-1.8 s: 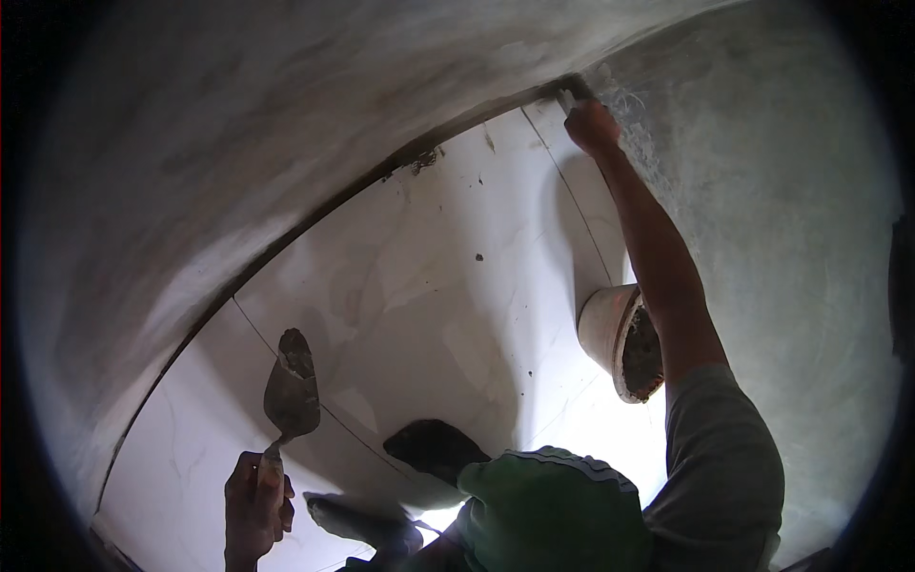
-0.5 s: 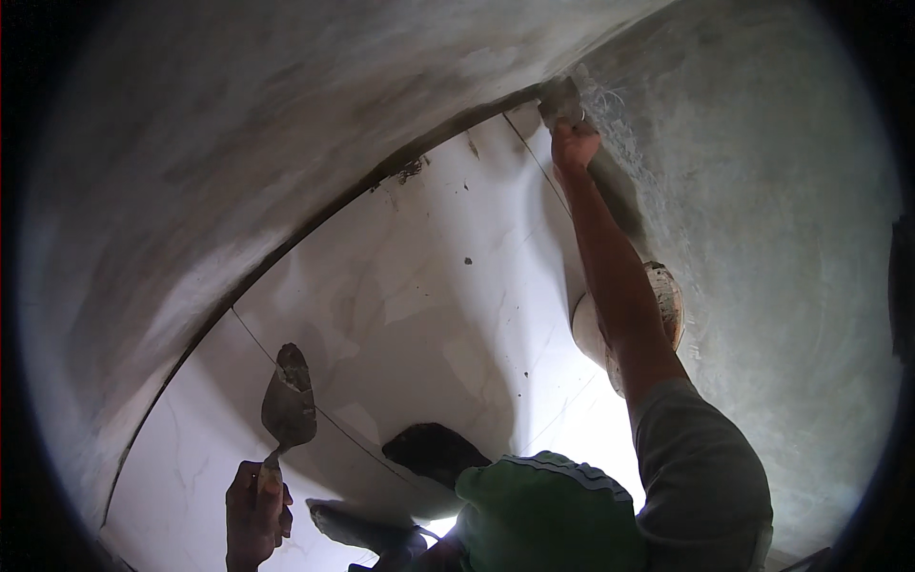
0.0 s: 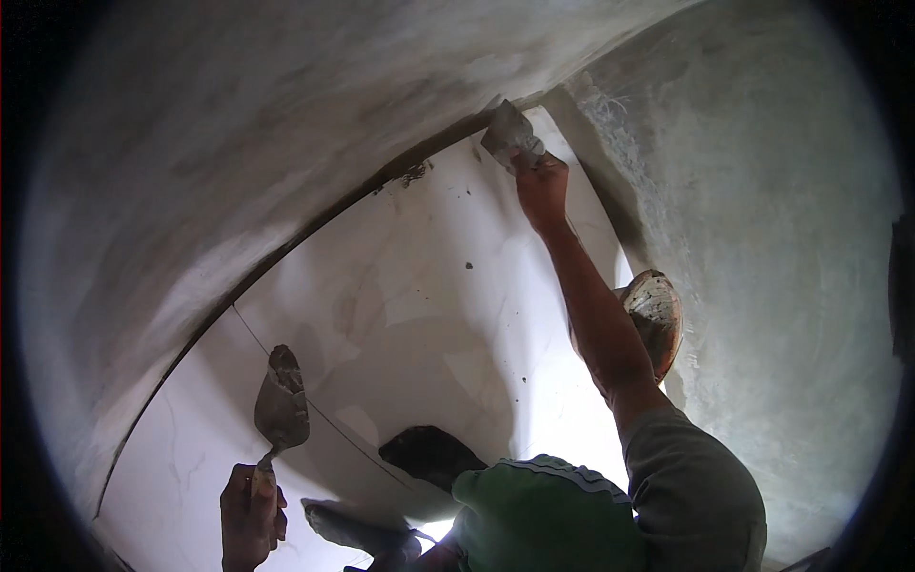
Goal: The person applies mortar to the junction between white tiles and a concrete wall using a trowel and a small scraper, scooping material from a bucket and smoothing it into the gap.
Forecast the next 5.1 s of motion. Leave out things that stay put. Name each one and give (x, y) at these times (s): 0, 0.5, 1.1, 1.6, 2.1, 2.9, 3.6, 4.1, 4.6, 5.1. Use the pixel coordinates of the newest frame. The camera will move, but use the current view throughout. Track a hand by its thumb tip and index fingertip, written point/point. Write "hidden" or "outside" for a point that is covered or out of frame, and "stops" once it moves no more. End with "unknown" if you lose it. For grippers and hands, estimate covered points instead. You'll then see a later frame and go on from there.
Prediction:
pointed trowel with wooden handle: (280, 422) (284, 421) (281, 422) (279, 423) (278, 427) (263, 429) (277, 393) (284, 410) (272, 424) (265, 441)
small flat scraper: (510, 137) (582, 90) (589, 82) (554, 99) (521, 116) (361, 276) (316, 357) (424, 242) (392, 194) (405, 193)
left hand: (269, 479)/(269, 487) (266, 478)/(267, 484) (264, 477)/(267, 487) (265, 476)/(267, 489) (264, 478)/(268, 489) (258, 483)/(269, 481) (317, 463)/(286, 434) (311, 474)/(289, 446) (305, 489)/(279, 463) (305, 505)/(278, 482)
right hand: (515, 147)/(512, 153) (593, 102)/(599, 109) (594, 101)/(599, 97) (552, 124)/(557, 119) (529, 130)/(534, 129) (368, 279)/(383, 286) (339, 351)/(327, 337) (439, 241)/(431, 230) (405, 170)/(406, 171) (421, 165)/(421, 171)

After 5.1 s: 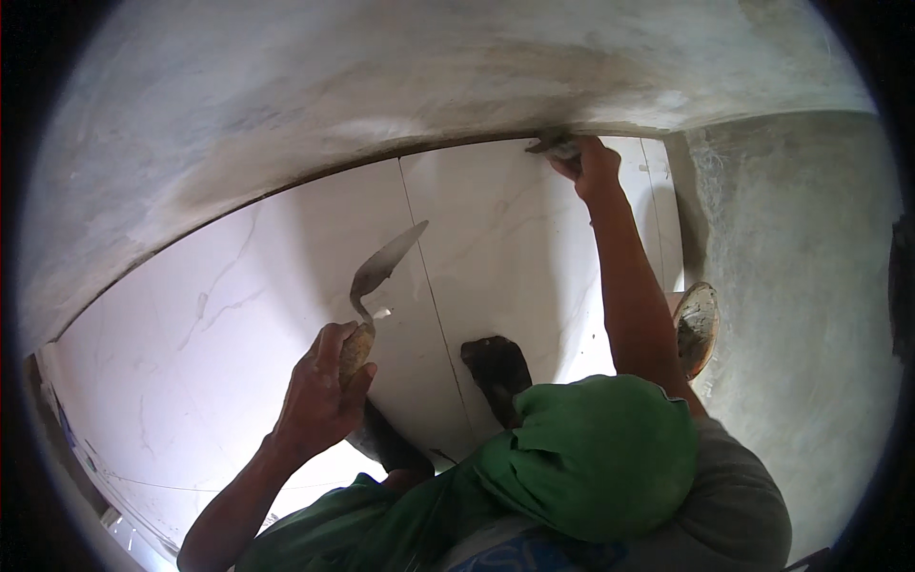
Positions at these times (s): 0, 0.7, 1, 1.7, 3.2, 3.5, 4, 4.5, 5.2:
pointed trowel with wooden handle: (367, 280) (362, 289) (368, 280) (358, 284) (362, 290) (371, 286) (367, 291) (364, 282) (353, 296)
small flat scraper: (553, 146) (554, 143) (550, 146) (574, 154) (513, 185) (605, 150) (610, 141) (629, 148) (587, 138)
left hand: (371, 372)/(354, 333) (365, 372)/(347, 336) (366, 369)/(353, 335) (356, 367)/(341, 336) (350, 352)/(345, 347) (364, 346)/(352, 343) (358, 348)/(351, 344) (352, 338)/(345, 334) (343, 351)/(334, 348)
right hand: (578, 130)/(570, 136) (559, 167)/(560, 142) (556, 175)/(553, 146) (591, 191)/(588, 175) (528, 186)/(523, 200) (608, 156)/(609, 153) (595, 154)/(600, 149) (640, 149)/(646, 154) (581, 150)/(586, 152)

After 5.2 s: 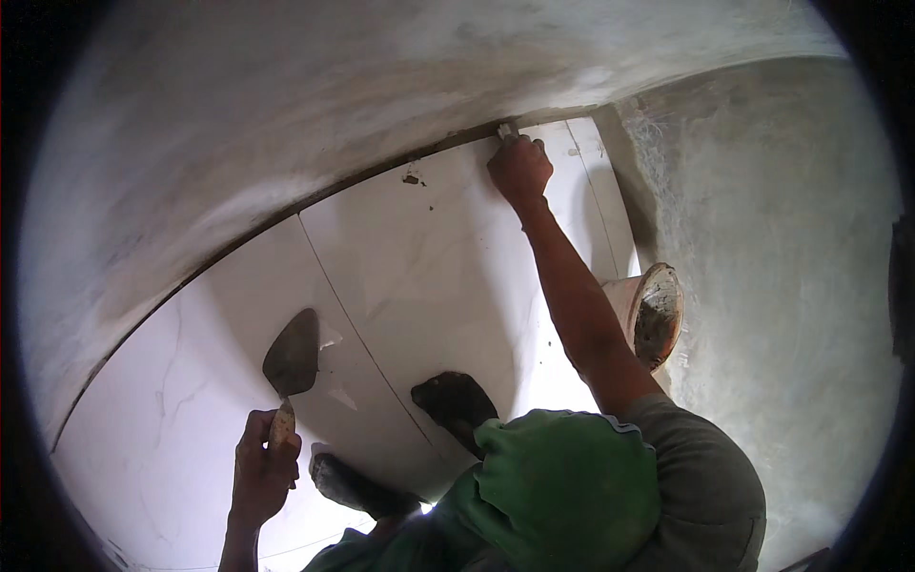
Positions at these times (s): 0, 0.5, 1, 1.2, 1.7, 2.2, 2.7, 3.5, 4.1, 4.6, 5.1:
pointed trowel with wooden handle: (290, 372) (289, 375) (303, 367) (294, 360) (258, 318) (316, 328) (292, 351) (294, 351) (301, 346) (299, 349) (294, 356)
small flat scraper: (509, 134) (443, 154) (325, 286) (336, 308) (409, 269) (369, 290) (400, 176) (417, 164) (408, 175) (412, 170) (494, 194)
left hand: (295, 432)/(287, 427) (296, 436)/(287, 430) (288, 416)/(306, 409) (289, 405)/(305, 394) (295, 413)/(283, 389) (348, 424)/(319, 386) (324, 433)/(298, 407) (327, 433)/(299, 407) (328, 426)/(299, 402) (323, 430)/(298, 400) (313, 434)/(294, 410)
right hand: (504, 149)/(510, 150) (438, 179)/(442, 170) (363, 308)/(352, 284) (384, 331)/(344, 318) (427, 290)/(422, 280) (410, 275)/(393, 269) (430, 184)/(412, 174) (448, 179)/(432, 169) (431, 194)/(409, 169) (440, 191)/(421, 175) (541, 213)/(530, 201)

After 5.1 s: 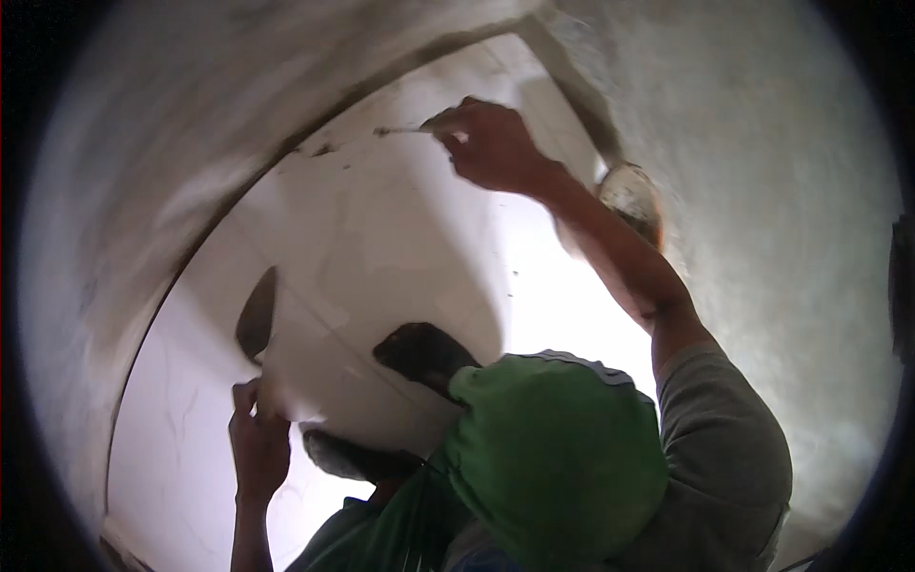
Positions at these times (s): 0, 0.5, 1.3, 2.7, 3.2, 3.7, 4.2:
pointed trowel with wooden handle: (256, 333) (276, 306) (271, 309) (241, 345) (237, 358) (249, 307) (283, 226)
small flat scraper: (412, 130) (640, 223) (614, 254) (362, 118) (376, 132) (309, 189) (347, 169)
left hand: (284, 404)/(266, 385) (288, 381)/(276, 368) (286, 380)/(273, 370) (271, 420)/(252, 397) (273, 431)/(251, 406) (255, 352)/(272, 343) (263, 274)/(293, 259)
right hand: (467, 136)/(453, 127) (645, 223)/(644, 225) (620, 255)/(615, 247) (396, 143)/(368, 120) (405, 137)/(389, 128) (334, 212)/(325, 201) (378, 200)/(343, 181)

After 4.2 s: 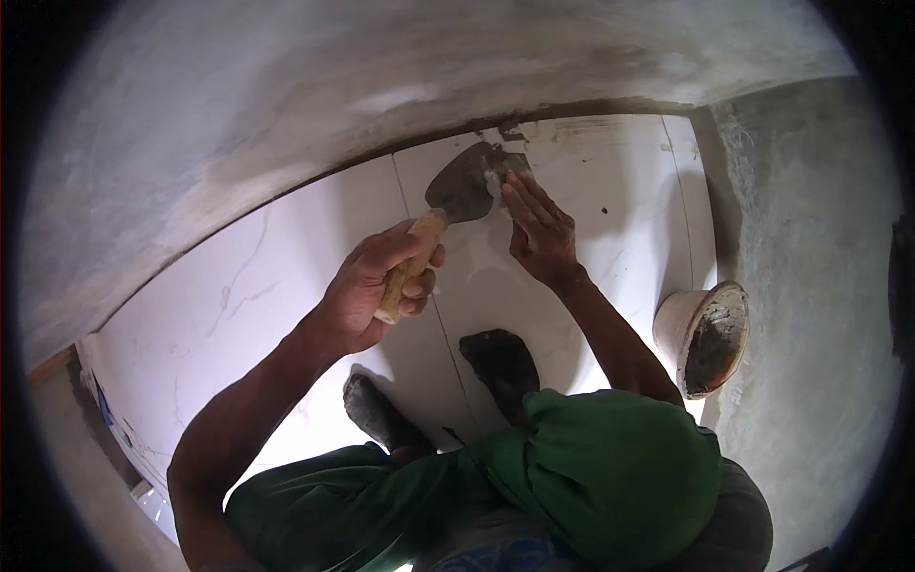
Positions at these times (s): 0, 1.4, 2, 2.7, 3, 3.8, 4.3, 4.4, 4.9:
pointed trowel with wooden handle: (450, 200) (464, 187) (381, 256) (349, 285) (349, 286) (344, 294) (342, 283) (347, 279) (334, 298)
small flat scraper: (509, 174) (513, 191) (543, 138) (541, 128) (537, 115) (484, 115) (563, 157) (584, 149) (562, 115)
left hand: (417, 232)/(443, 231) (458, 273)/(453, 234) (374, 330)/(379, 301) (345, 359)/(340, 324) (348, 359)/(341, 323) (350, 361)/(342, 325) (344, 353)/(338, 320) (344, 351)/(339, 318) (334, 363)/(326, 333)
right hand: (523, 214)/(504, 184) (540, 194)/(530, 186) (560, 138)/(559, 135) (551, 114)/(552, 114) (555, 104)/(555, 100) (504, 98)/(519, 101) (572, 155)/(570, 157) (589, 157)/(580, 159) (557, 127)/(552, 132)

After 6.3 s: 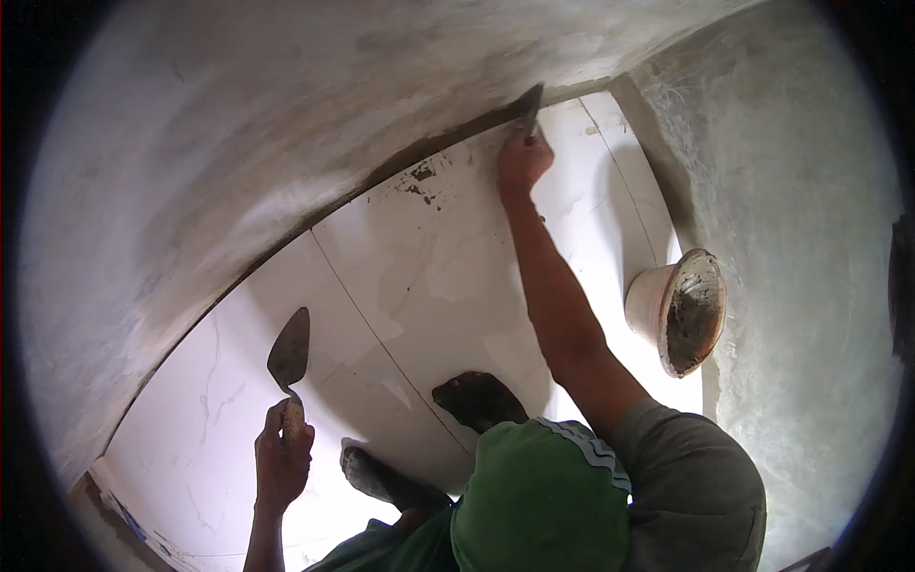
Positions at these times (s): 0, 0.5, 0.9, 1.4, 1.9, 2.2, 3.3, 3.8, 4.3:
pointed trowel with wooden handle: (287, 363) (285, 351) (292, 361) (284, 368) (291, 371) (278, 380) (252, 364) (291, 374) (297, 332)
small flat scraper: (528, 112) (571, 124) (587, 103) (516, 120) (373, 223) (314, 343) (349, 301) (378, 278) (344, 311)
left hand: (306, 422)/(294, 404) (303, 416)/(292, 395) (305, 427)/(295, 406) (302, 432)/(291, 410) (299, 430)/(297, 411) (275, 427)/(296, 411) (240, 438)/(263, 405) (270, 449)/(298, 412) (341, 422)/(317, 386)
right hand: (519, 125)/(520, 131) (568, 143)/(565, 143) (582, 108)/(573, 110) (512, 137)/(506, 141) (390, 241)/(386, 243) (353, 346)/(311, 339) (391, 322)/(361, 297) (399, 270)/(385, 268) (376, 298)/(358, 292)

